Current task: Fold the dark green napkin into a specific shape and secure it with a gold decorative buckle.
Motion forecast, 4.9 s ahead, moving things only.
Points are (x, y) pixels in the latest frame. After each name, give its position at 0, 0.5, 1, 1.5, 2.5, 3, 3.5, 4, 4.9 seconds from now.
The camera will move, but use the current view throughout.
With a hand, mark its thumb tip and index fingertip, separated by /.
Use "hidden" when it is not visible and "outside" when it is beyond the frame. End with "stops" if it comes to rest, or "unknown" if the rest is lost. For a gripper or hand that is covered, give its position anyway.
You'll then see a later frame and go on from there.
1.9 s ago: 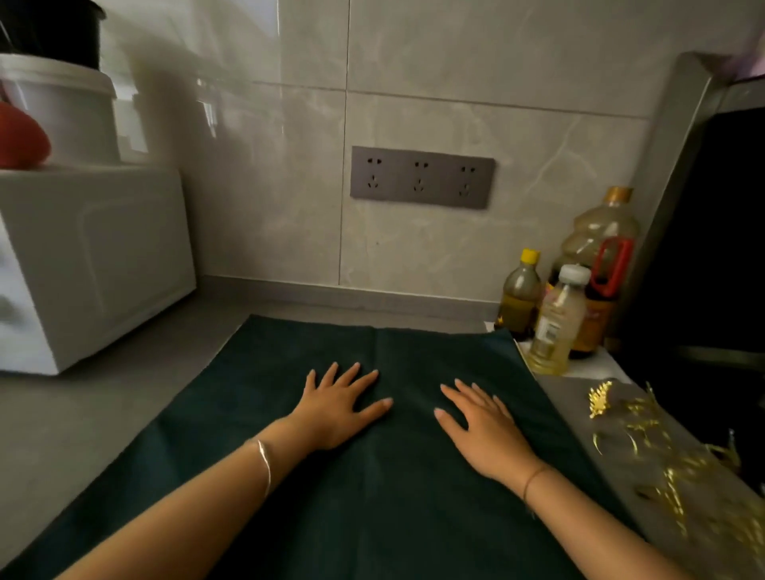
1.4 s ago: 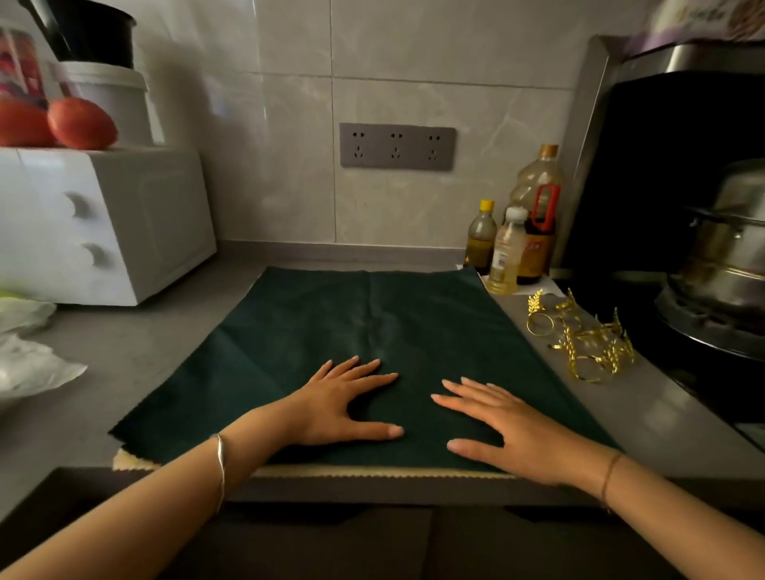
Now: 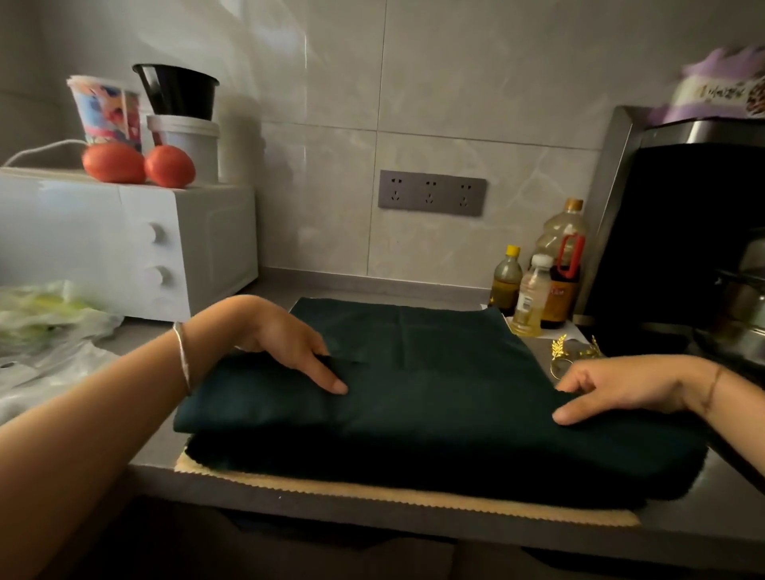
dark green cloth napkin: (424, 401) (403, 391) (397, 392) (403, 382) (407, 370) (407, 370) (407, 365) (404, 390) (395, 395)
left hand: (336, 390)/(327, 396) (341, 329)/(331, 328) (328, 321)/(321, 316) (337, 319)/(329, 293) (375, 370)/(365, 346) (342, 362)/(325, 342) (352, 389)/(367, 368) (356, 427)/(365, 398) (308, 372)/(294, 348)
right hand: (556, 423)/(553, 438) (475, 338)/(478, 338) (465, 330)/(467, 330) (476, 329)/(486, 313) (452, 374)/(456, 357) (496, 377)/(500, 363) (465, 399)/(445, 380) (468, 438)/(449, 412) (316, 340)/(334, 334)

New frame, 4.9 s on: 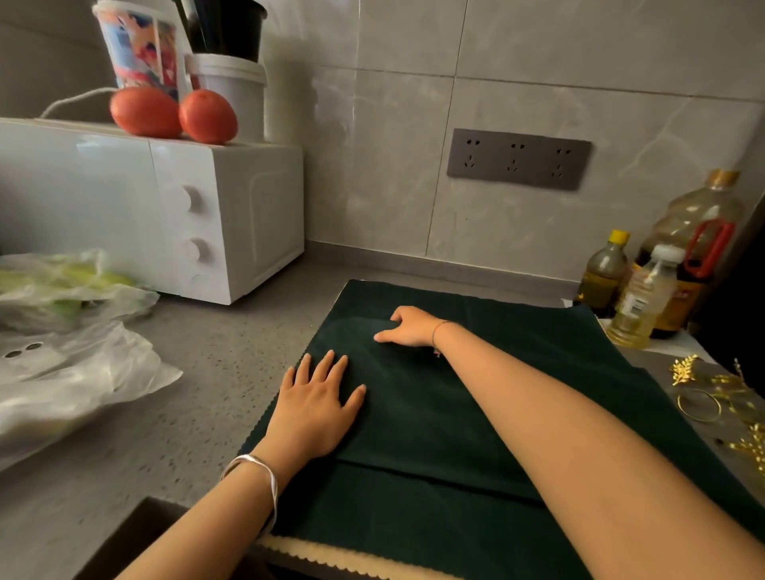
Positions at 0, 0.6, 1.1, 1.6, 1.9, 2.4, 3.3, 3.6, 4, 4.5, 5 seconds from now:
dark green cloth napkin: (466, 413) (484, 420) (507, 435) (507, 433) (503, 426) (497, 421) (494, 422) (497, 423) (505, 429) (501, 428) (487, 424)
left hand: (365, 381)/(346, 346) (357, 364)/(353, 325) (404, 438)/(394, 389) (403, 397)/(393, 364) (403, 399)/(392, 362) (403, 399)/(391, 362) (491, 400)/(445, 356) (490, 401)/(444, 357) (486, 389)/(475, 359) (506, 408)/(501, 374) (506, 411)/(494, 373)
right hand: (371, 336)/(390, 327) (426, 376)/(416, 370) (489, 461)/(466, 446) (480, 445)/(475, 463) (412, 377)/(393, 354) (464, 361)/(463, 339) (542, 371)/(563, 353) (646, 387)/(640, 374) (574, 450)/(560, 445) (543, 490)/(520, 482) (506, 376)/(498, 356)

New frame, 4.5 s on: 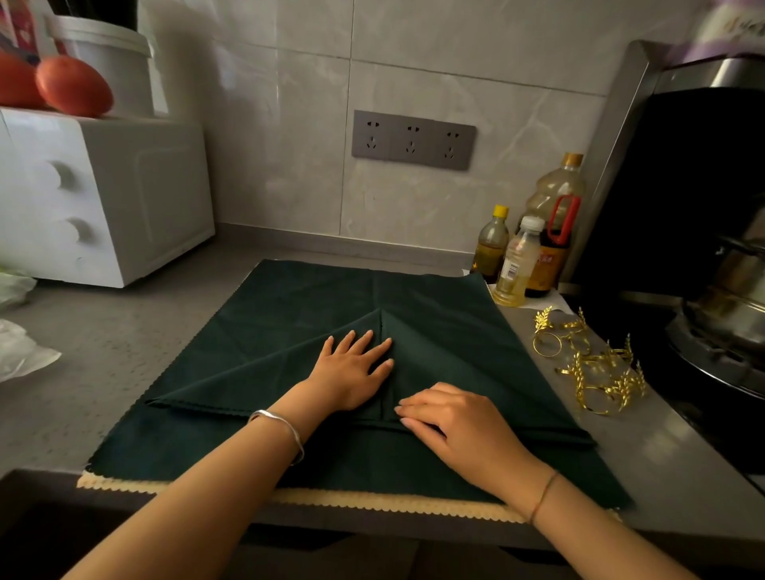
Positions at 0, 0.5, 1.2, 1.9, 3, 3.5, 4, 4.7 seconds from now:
dark green cloth napkin: (382, 377) (380, 378) (382, 377) (383, 379) (359, 368) (350, 371) stops
left hand: (391, 360)/(391, 334) (391, 364)/(386, 333) (391, 367)/(389, 338) (380, 400)/(380, 363) (380, 449)/(394, 414) (386, 446)/(393, 397) (394, 451)/(401, 398) (396, 456)/(400, 399)
right hand: (401, 417)/(392, 416) (395, 335)/(392, 319) (505, 412)/(503, 371) (448, 415)/(435, 402) (462, 292)/(462, 276) (388, 326)/(394, 314) (420, 354)/(398, 345) (445, 382)/(435, 355)

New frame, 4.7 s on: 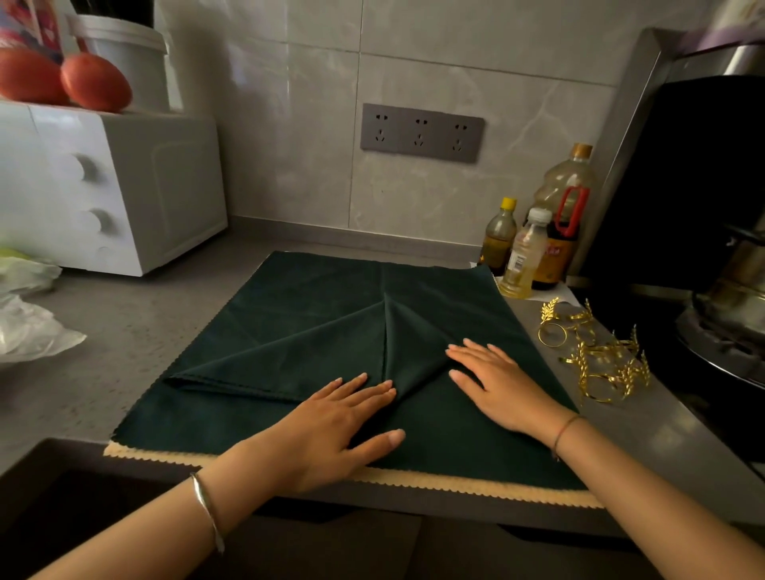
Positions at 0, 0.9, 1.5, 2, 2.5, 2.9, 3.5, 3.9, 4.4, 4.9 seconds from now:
dark green cloth napkin: (359, 359) (359, 374) (379, 384) (400, 360) (411, 364) (425, 370) (414, 363) (412, 364) (413, 363) (417, 352)
left hand: (399, 434)/(404, 382) (312, 355)/(353, 339) (315, 394)/(341, 391) (353, 355)/(346, 346) (373, 321)/(371, 313) (402, 342)/(389, 302) (399, 372)/(391, 338) (400, 370)/(409, 338) (405, 373)/(411, 341) (419, 376)/(412, 344)
right hand: (449, 368)/(440, 342) (427, 393)/(417, 391) (441, 417)/(443, 418) (435, 349)/(436, 335) (454, 339)/(456, 327) (446, 330)/(454, 315) (431, 333)/(418, 316) (422, 344)/(414, 321) (437, 341)/(423, 318) (469, 367)/(457, 359)

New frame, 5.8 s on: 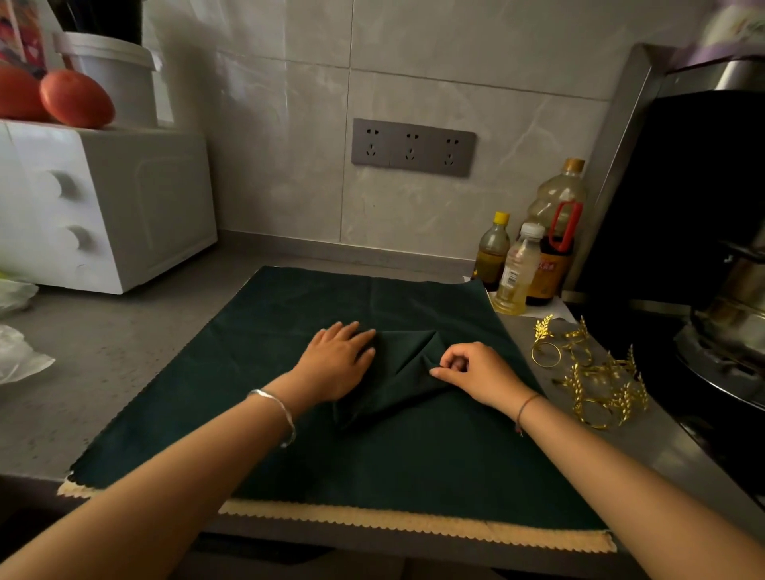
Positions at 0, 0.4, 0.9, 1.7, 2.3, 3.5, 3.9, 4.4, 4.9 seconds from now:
dark green cloth napkin: (392, 373) (406, 394) (437, 416) (446, 425) (440, 419) (435, 399) (431, 395) (444, 368) (439, 407)
left hand: (374, 347)/(375, 325) (371, 351)/(351, 341) (428, 375)/(430, 340) (424, 376)/(427, 346) (413, 466)/(429, 402) (411, 391)/(428, 364) (411, 385)/(425, 366) (411, 424)/(432, 346) (417, 450)/(430, 394)
right hand: (429, 370)/(440, 373) (437, 359)/(449, 347) (436, 360)/(446, 343) (499, 454)/(479, 418) (484, 465)/(495, 446) (454, 425)/(436, 377) (453, 397)/(431, 367) (445, 386)/(434, 386) (442, 385)/(443, 388)

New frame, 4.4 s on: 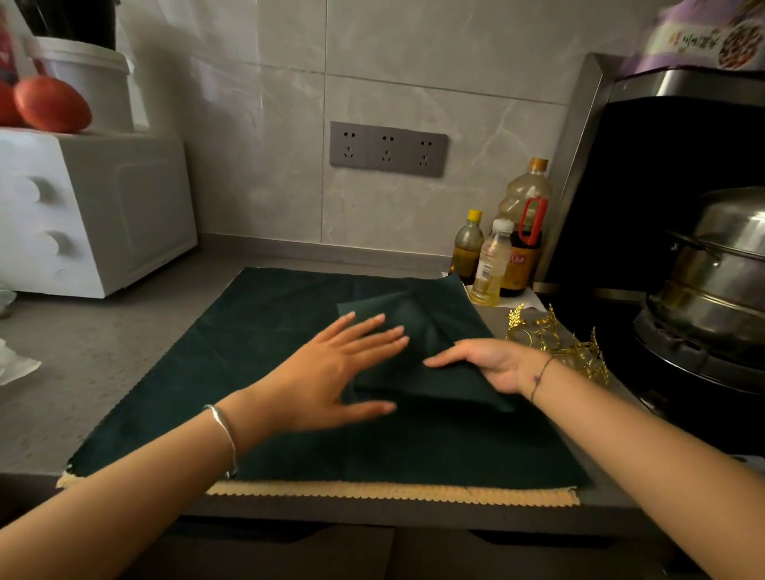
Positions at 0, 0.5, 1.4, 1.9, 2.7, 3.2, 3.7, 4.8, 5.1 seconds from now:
dark green cloth napkin: (424, 353) (420, 390) (416, 367) (427, 383) (446, 381) (409, 348) (394, 348) (403, 369) (403, 377)
gold leaf napkin ring: (568, 383) (568, 383) (568, 383) (568, 383) (571, 386) (522, 339) (488, 336) (438, 375) (433, 382)
left hand: (394, 403)/(412, 332) (401, 429)/(412, 379) (396, 359)/(377, 353) (427, 395)/(434, 351) (453, 384)/(457, 363) (429, 359)/(420, 348) (408, 357)/(404, 346) (428, 387)/(435, 353) (442, 399)/(442, 366)
right hand: (426, 369)/(416, 371) (423, 370)/(424, 373) (444, 389)/(448, 376) (438, 386)/(457, 377) (563, 377)/(560, 377) (525, 360)/(523, 353) (490, 363)/(501, 316) (457, 395)/(456, 372) (447, 400)/(446, 381)

